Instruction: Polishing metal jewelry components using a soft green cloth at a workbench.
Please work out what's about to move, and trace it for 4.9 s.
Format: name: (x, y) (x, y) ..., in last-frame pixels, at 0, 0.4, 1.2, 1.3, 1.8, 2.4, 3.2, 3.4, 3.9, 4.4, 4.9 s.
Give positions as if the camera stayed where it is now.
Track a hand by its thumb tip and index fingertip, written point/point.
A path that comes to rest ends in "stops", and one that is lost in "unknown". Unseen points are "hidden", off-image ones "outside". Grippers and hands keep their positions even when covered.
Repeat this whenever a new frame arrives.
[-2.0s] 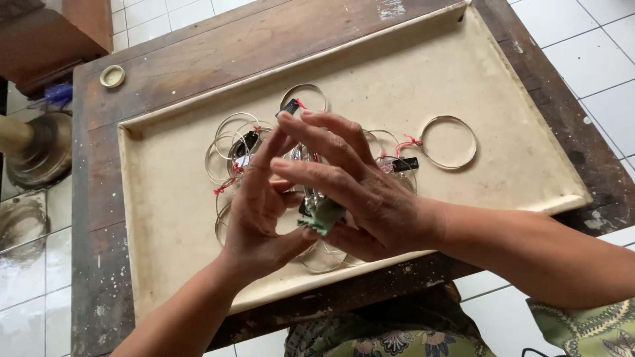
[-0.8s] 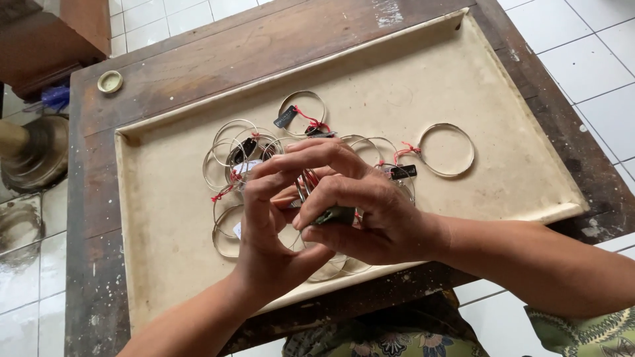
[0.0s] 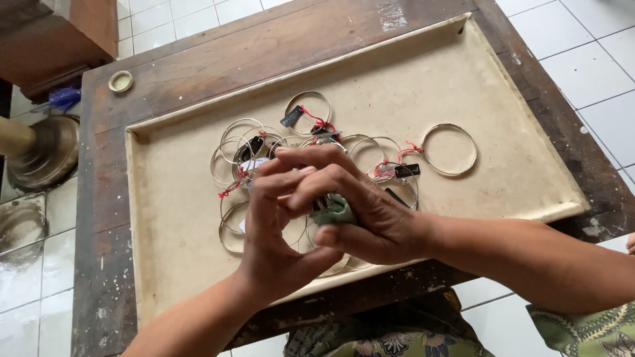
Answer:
green polishing cloth: (335, 211) (338, 194) (349, 199) (333, 203) (335, 205) (336, 210) (357, 185) (341, 194) (347, 182) (327, 197) (339, 183)
bunch of silver bangles with red string and tag: (319, 202) (325, 212) (329, 219) (319, 193) (316, 196) (321, 198) (340, 214) (328, 204) (336, 216) (318, 187) (328, 212)
left hand: (340, 238)/(303, 178) (348, 235)/(310, 178) (346, 226)/(314, 178) (337, 230)/(309, 167) (340, 233)/(312, 171) (336, 236)/(306, 165) (359, 250)/(327, 171) (356, 244)/(322, 166) (359, 235)/(330, 179) (345, 225)/(310, 155) (354, 235)/(320, 159)
right hand: (322, 228)/(294, 205) (321, 207)/(301, 211) (320, 206)/(303, 213) (316, 221)/(282, 189) (323, 228)/(285, 194) (317, 227)/(287, 185) (326, 188)/(304, 198) (317, 213)/(299, 190) (317, 191)/(305, 199) (324, 215)/(284, 176) (322, 193)/(297, 199)

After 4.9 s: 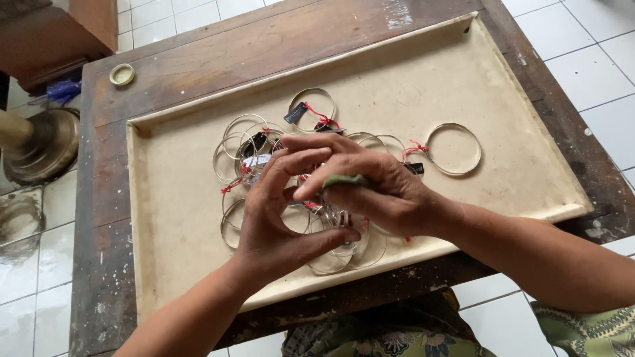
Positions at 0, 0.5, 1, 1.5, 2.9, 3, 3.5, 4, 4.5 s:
green polishing cloth: (344, 181) (334, 193) (348, 197) (346, 178) (341, 195) (352, 180) (346, 189) (354, 173) (327, 208)
bunch of silver bangles with red string and tag: (332, 210) (322, 189) (327, 200) (333, 206) (320, 177) (332, 209) (319, 183) (337, 210) (327, 186)
left hand: (358, 234)/(325, 157) (349, 224)/(311, 148) (352, 222)/(314, 155) (359, 227)/(324, 162) (349, 222)/(311, 155) (356, 224)/(325, 163) (351, 222)/(319, 156) (358, 235)/(330, 166) (344, 250)/(314, 159)
right hand: (327, 191)/(302, 197) (351, 205)/(293, 191) (344, 213)/(294, 192) (355, 194)/(308, 187) (320, 211)/(303, 205) (325, 192)/(309, 192) (328, 207)/(319, 207) (336, 189)/(316, 186) (343, 207)/(296, 209)

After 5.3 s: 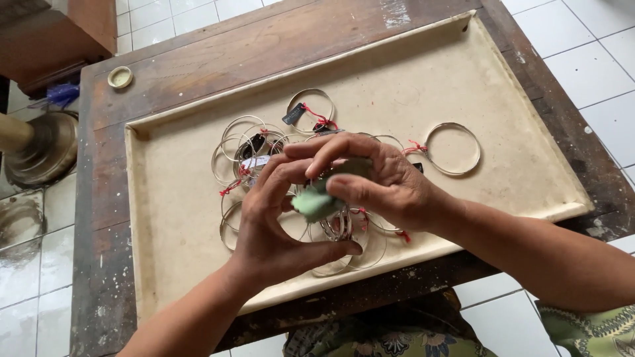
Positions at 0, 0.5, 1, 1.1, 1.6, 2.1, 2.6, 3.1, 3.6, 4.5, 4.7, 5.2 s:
green polishing cloth: (319, 199) (320, 201) (325, 213) (325, 210) (319, 227) (319, 244) (318, 202) (309, 205) (313, 236) (316, 192) (325, 192) (326, 199)
bunch of silver bangles with red string and tag: (335, 216) (339, 217) (344, 222) (345, 222) (332, 191) (329, 199) (338, 214) (339, 222) (319, 193) (336, 218) (337, 218) (323, 184)
left hand: (356, 244)/(324, 169) (360, 242)/(326, 172) (354, 228)/(336, 175) (359, 236)/(335, 172) (343, 224)/(321, 165) (352, 239)/(328, 176) (352, 232)/(334, 168) (352, 223)/(325, 164) (339, 228)/(315, 160) (360, 232)/(317, 158) (355, 225)/(325, 167) (353, 227)/(296, 138)
right hand: (335, 183)/(311, 176) (331, 175)/(313, 182) (330, 194)/(323, 169) (328, 191)/(322, 169) (323, 220)/(312, 162) (317, 235)/(304, 171) (323, 183)/(320, 176) (325, 193)/(290, 167) (326, 241)/(290, 153) (332, 187)/(304, 169) (334, 181)/(292, 176) (334, 189)/(304, 167)

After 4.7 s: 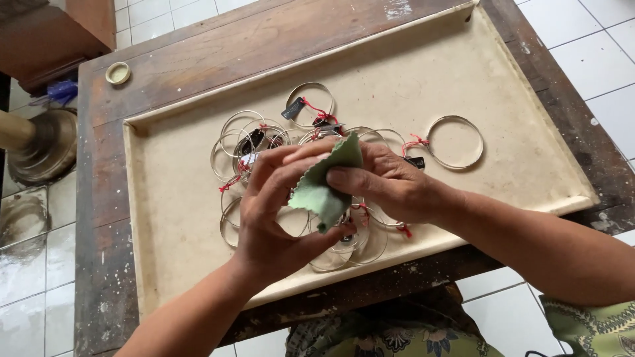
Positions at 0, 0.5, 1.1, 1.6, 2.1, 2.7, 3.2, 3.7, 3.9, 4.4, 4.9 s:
green polishing cloth: (324, 186) (326, 194) (335, 163) (330, 175) (321, 208) (324, 216) (317, 196) (313, 197) (325, 192) (342, 191) (352, 173)
bunch of silver bangles with red string and tag: (337, 213) (323, 178) (339, 202) (338, 204) (314, 173) (313, 178) (307, 173) (301, 171) (310, 170) (313, 178) (326, 188)
left hand: (356, 220)/(325, 161) (354, 222)/(295, 132) (360, 225)/(311, 137) (354, 220)/(301, 140) (335, 209)/(276, 134) (337, 211)/(299, 144) (336, 200)/(308, 154) (307, 181)/(286, 141) (324, 190)/(316, 160) (311, 187)/(314, 148) (326, 190)/(334, 163)
right hand: (334, 175)/(292, 171) (334, 184)/(303, 162) (344, 148)/(325, 143) (338, 159)/(314, 157) (327, 196)/(300, 119) (322, 210)/(289, 133) (331, 184)/(289, 141) (326, 178)/(299, 179) (330, 171)/(307, 174) (352, 187)/(330, 183) (347, 169)/(336, 179)

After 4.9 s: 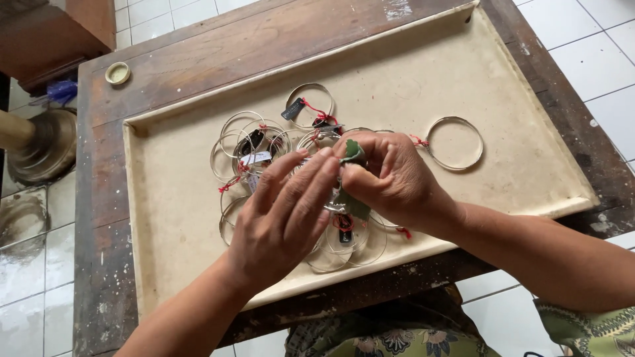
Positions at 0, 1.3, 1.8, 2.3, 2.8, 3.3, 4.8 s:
green polishing cloth: (351, 174) (332, 178) (333, 159) (326, 185) (330, 182) (328, 167) (325, 173)
bunch of silver bangles with red string and tag: (325, 188) (295, 187) (299, 178) (320, 199) (326, 201) (315, 191) (337, 194)
left hand: (325, 191)/(333, 164) (326, 197)/(293, 135) (292, 193)/(313, 185) (315, 202)/(324, 221) (328, 216)/(337, 220) (320, 213)/(336, 235) (329, 221)/(310, 240)
right hand: (346, 170)/(335, 180) (324, 185)/(318, 167) (331, 155)/(343, 142) (326, 189)/(326, 168) (321, 189)/(321, 169) (339, 160)/(326, 149) (317, 176)/(309, 160)

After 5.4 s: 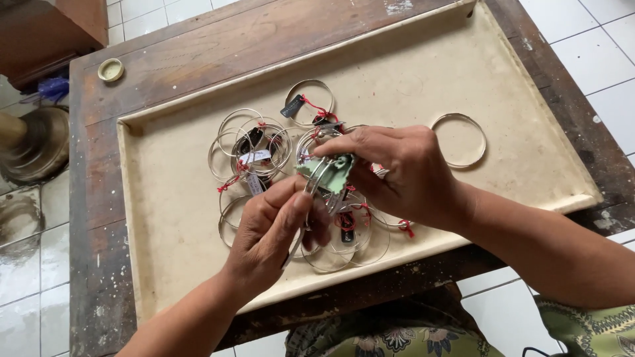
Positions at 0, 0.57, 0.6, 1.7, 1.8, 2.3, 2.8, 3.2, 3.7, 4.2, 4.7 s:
green polishing cloth: (332, 173) (329, 176) (328, 179) (317, 185) (320, 185) (335, 167) (325, 188) (316, 216) (317, 204) (309, 218) (313, 226)
bunch of silver bangles with red string and tag: (311, 198) (321, 189) (321, 189) (317, 214) (321, 212) (313, 173) (292, 170) (302, 182) (293, 171) (290, 176) (298, 186)
left hand: (305, 200)/(323, 226) (314, 207)/(327, 222) (314, 207)/(329, 223) (314, 201)/(329, 227) (315, 208)/(329, 237) (287, 198)/(308, 201) (260, 165)/(290, 122) (302, 201)/(314, 170) (273, 174)/(289, 122) (258, 202)/(294, 134) (300, 193)/(307, 143)
right hand: (334, 169)/(319, 152) (331, 174)/(346, 164) (331, 178)/(346, 168) (334, 205)/(323, 185) (332, 197)/(325, 182) (336, 161)/(329, 139) (327, 188)/(316, 188) (317, 211)/(317, 206) (319, 198)/(318, 199) (321, 214)/(314, 209) (316, 226)/(321, 218)

